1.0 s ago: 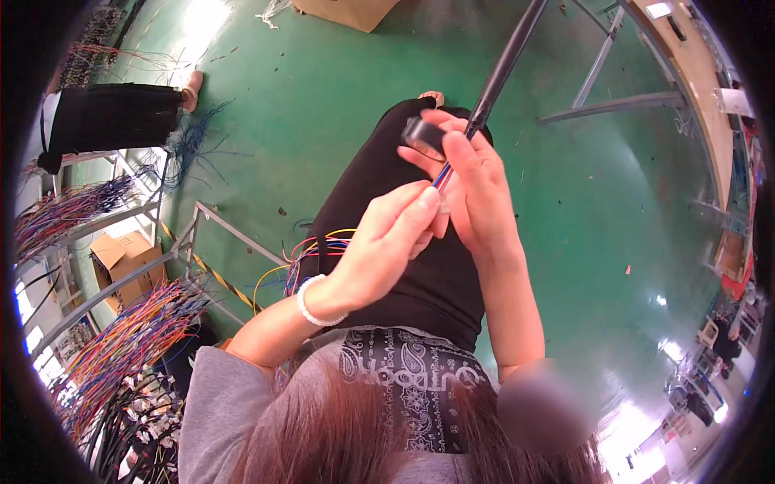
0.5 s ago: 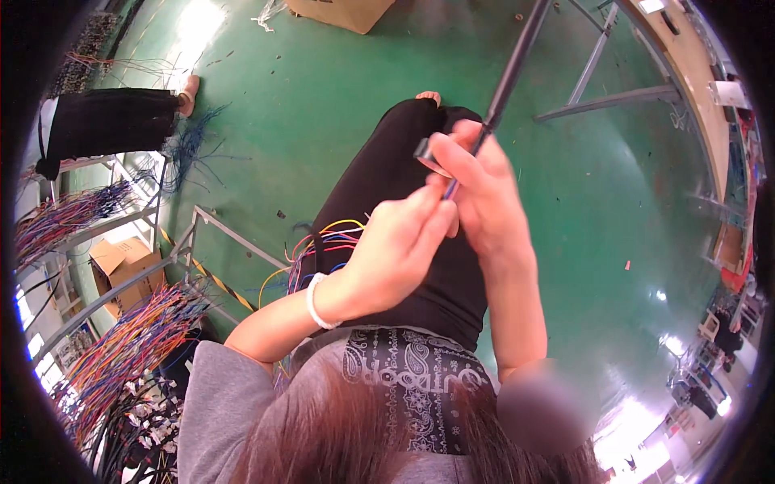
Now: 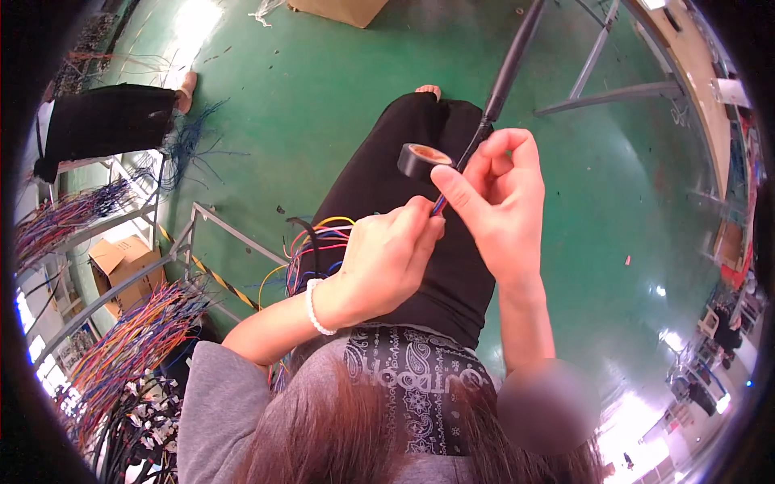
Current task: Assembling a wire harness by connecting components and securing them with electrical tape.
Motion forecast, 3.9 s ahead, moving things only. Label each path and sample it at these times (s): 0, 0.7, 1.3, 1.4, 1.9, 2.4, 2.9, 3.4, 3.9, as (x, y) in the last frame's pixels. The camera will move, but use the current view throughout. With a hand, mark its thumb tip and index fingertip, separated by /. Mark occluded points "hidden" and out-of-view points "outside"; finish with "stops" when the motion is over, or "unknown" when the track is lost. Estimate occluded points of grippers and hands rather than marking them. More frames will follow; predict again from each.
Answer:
black electrical tape roll: (424, 162) (415, 181) (416, 202) (448, 213) (427, 180) (435, 185) (421, 216) (413, 186) (406, 192)
black-sleeved multicolored wire harness: (460, 166) (460, 179) (468, 174) (449, 176) (450, 200) (456, 189) (463, 162) (470, 160) (455, 186)
left hand: (432, 222)/(427, 225) (425, 238)/(419, 250) (421, 247)/(410, 248) (418, 246)/(405, 249) (429, 244)/(405, 253) (423, 244)/(417, 281) (423, 246)/(406, 241) (425, 244)/(413, 241) (417, 248)/(415, 260)
right hand: (451, 168)/(464, 157) (439, 171)/(424, 177) (415, 248)/(431, 196) (442, 249)/(456, 214) (453, 210)/(458, 176) (496, 196)/(440, 153) (422, 252)/(437, 210) (459, 166)/(396, 159) (420, 180)/(425, 171)

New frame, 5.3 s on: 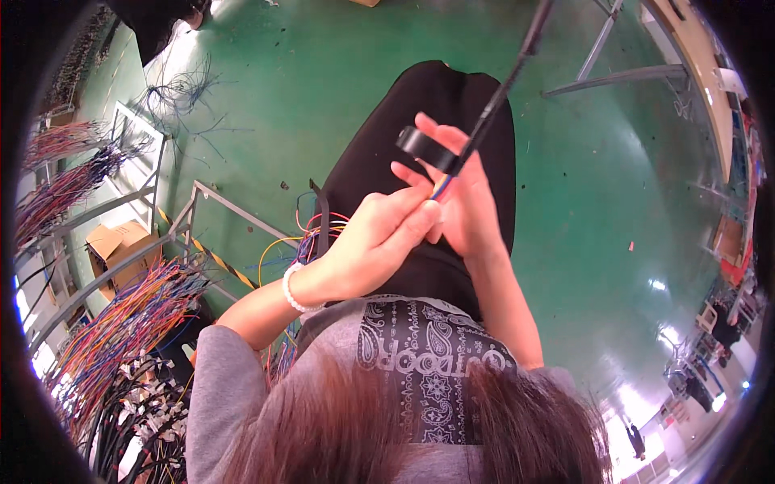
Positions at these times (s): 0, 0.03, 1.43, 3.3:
black electrical tape roll: (426, 148) (431, 151) (424, 178) (357, 170)
black-sleeved multicolored wire harness: (466, 151) (471, 154) (468, 162) (406, 137)
left hand: (437, 201)/(433, 226) (438, 202)/(433, 227) (424, 230)/(414, 240) (361, 194)/(374, 222)
right hand: (492, 156)/(450, 126) (511, 157)/(454, 122) (440, 167)/(417, 161) (658, 37)/(645, 33)

